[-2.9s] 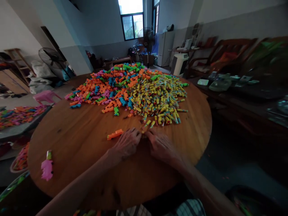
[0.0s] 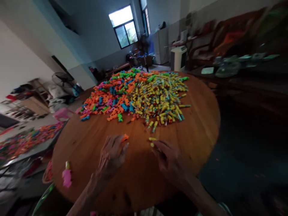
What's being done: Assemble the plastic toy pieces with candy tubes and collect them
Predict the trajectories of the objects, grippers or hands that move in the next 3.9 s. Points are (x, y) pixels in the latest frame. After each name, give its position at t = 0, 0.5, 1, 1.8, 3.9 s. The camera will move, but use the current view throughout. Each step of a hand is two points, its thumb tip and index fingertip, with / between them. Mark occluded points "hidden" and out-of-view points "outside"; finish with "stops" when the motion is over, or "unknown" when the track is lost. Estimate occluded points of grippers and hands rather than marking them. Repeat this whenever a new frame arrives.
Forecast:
orange plastic toy car: (124, 139) (127, 137) (139, 144) (140, 146) (125, 143)
yellow candy tube: (153, 145) (144, 142) (141, 142) (141, 143) (137, 136)
left hand: (125, 144)/(126, 138) (125, 142)/(126, 137) (134, 146)/(135, 146) (134, 147)/(136, 146) (129, 144)/(129, 142)
right hand: (155, 149)/(149, 144) (147, 144)/(145, 144) (147, 144)/(142, 142) (145, 147)/(141, 146) (156, 144)/(155, 140)

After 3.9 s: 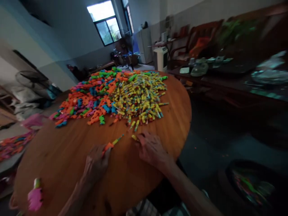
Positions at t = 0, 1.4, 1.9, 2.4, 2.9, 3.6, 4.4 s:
green plastic toy car: (102, 120) (102, 120) (110, 132) (119, 145) (125, 146) (126, 146) (127, 148)
yellow candy tube: (135, 138) (130, 144) (129, 143) (127, 143) (126, 143) (126, 143) hidden
right hand: (137, 145)/(136, 141) (135, 150)/(132, 148) unknown

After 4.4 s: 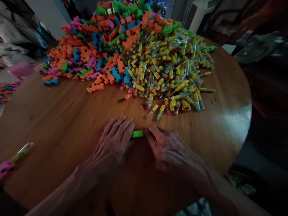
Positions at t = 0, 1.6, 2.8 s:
green plastic toy car: (137, 134) (39, 189) hidden
orange plastic toy car: (95, 87) (96, 95) (129, 132)
yellow candy tube: (160, 112) (160, 123) (137, 130)
left hand: (131, 139)/(135, 126) (98, 99)/(100, 97) (127, 132)/(128, 131)
right hand: (150, 147)/(146, 140) (166, 132)/(162, 131) (145, 137)/(140, 132)

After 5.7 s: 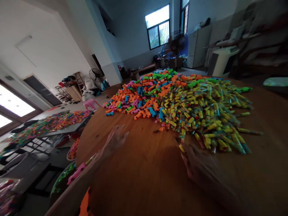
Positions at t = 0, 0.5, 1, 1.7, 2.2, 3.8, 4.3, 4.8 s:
orange plastic toy car: hidden (137, 116) (159, 153) (166, 156) (170, 158) hidden hidden hidden
yellow candy tube: (182, 148) (182, 148) (180, 157) (176, 159) (177, 159) hidden hidden hidden
left hand: (126, 133)/(127, 128) (138, 117)/(137, 118) (158, 155)/(158, 153) (166, 159)/(164, 159) (165, 159)/(163, 163) unknown
right hand: (184, 153)/(180, 145) (185, 151)/(180, 148) (184, 161)/(183, 164) (183, 164)/(176, 161) (183, 169)/(179, 169) (182, 178)/(171, 172) (177, 166)/(171, 161) (180, 165)/(172, 157)

